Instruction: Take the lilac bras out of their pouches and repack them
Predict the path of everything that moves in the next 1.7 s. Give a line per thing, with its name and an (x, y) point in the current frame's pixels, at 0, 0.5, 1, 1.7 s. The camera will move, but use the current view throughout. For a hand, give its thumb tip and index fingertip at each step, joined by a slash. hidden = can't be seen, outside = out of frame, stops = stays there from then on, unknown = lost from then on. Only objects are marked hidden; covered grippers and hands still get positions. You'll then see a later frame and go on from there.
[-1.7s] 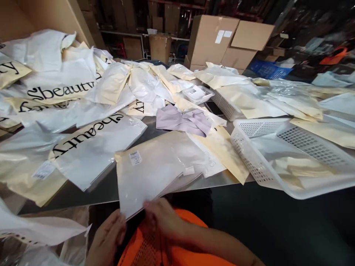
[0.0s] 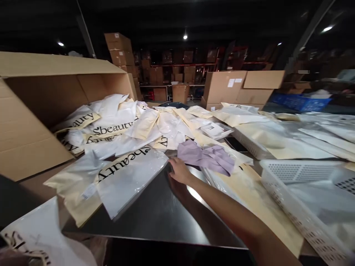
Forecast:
frosted Sbeauty zip pouch: (131, 177) (124, 164) (153, 204) (145, 212)
right hand: (171, 171)/(167, 162) (156, 155)/(152, 159) (181, 234)/(180, 241) (188, 222)/(193, 241)

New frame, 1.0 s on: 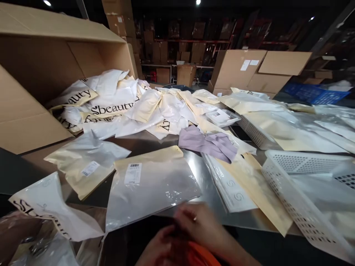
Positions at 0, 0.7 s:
frosted Sbeauty zip pouch: (153, 185) (145, 191)
left hand: (169, 235)/(172, 224) (179, 212)/(178, 229)
right hand: (180, 213)/(178, 218) (186, 203)/(190, 219)

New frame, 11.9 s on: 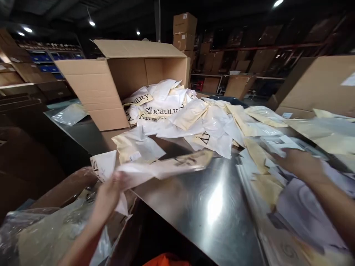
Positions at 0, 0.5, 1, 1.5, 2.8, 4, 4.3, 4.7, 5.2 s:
frosted Sbeauty zip pouch: (161, 168) (124, 125) (123, 152) (123, 152) (146, 142) (146, 145) stops
frosted Sbeauty zip pouch: (214, 142) (214, 142) (208, 142) (184, 184) (213, 185) (198, 187) (199, 189) (193, 211) (195, 210)
left hand: (116, 176)/(121, 176) (125, 150)/(129, 143) (165, 171)/(165, 160) (146, 168)/(156, 170) (163, 163)/(160, 164) (233, 248)/outside (222, 239)/(214, 260) unknown
right hand: (263, 150)/(266, 150) (212, 151)/(216, 145) (246, 126)/(241, 129) (205, 227)/(201, 218) (208, 201)/(211, 204) (234, 246)/(230, 261) (234, 245)/(227, 254) (268, 265)/outside outside

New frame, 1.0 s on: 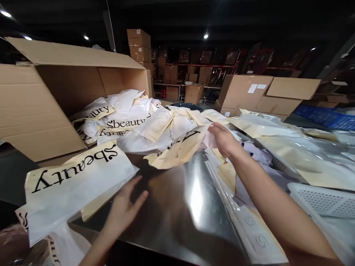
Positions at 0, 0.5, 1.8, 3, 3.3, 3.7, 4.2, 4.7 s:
frosted Sbeauty zip pouch: (78, 186) (78, 186) (113, 163) (114, 166) stops
frosted Sbeauty zip pouch: (179, 150) (164, 197) (190, 188) (178, 195) (179, 197) (178, 223) (179, 221) (186, 220)
left hand: (141, 192)/(140, 177) (116, 195)/(130, 193) (137, 182)/(135, 183) (217, 244)/outside (207, 240)/outside unknown
right hand: (205, 129)/(202, 132) (190, 236)/(185, 228) (189, 206)/(192, 208) (217, 242)/(217, 259) (217, 241)/(213, 252) (243, 244)/(241, 261) (237, 253)/(241, 249) (232, 254)/(243, 247)

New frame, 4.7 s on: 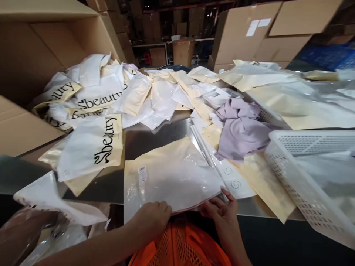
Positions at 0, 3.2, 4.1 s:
lilac bra: hidden (176, 166) (154, 167)
left hand: (161, 211)/(163, 215) (167, 215)/(168, 202) unknown
right hand: (207, 199)/(221, 191) (195, 173)/(196, 176) (217, 168)/(213, 167)

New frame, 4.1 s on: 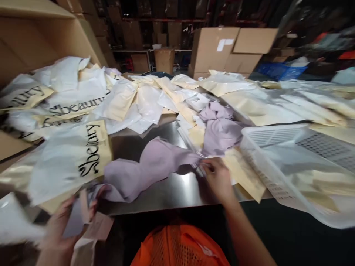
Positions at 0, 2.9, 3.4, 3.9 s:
lilac bra: (145, 170) (166, 176) (162, 179) (156, 179)

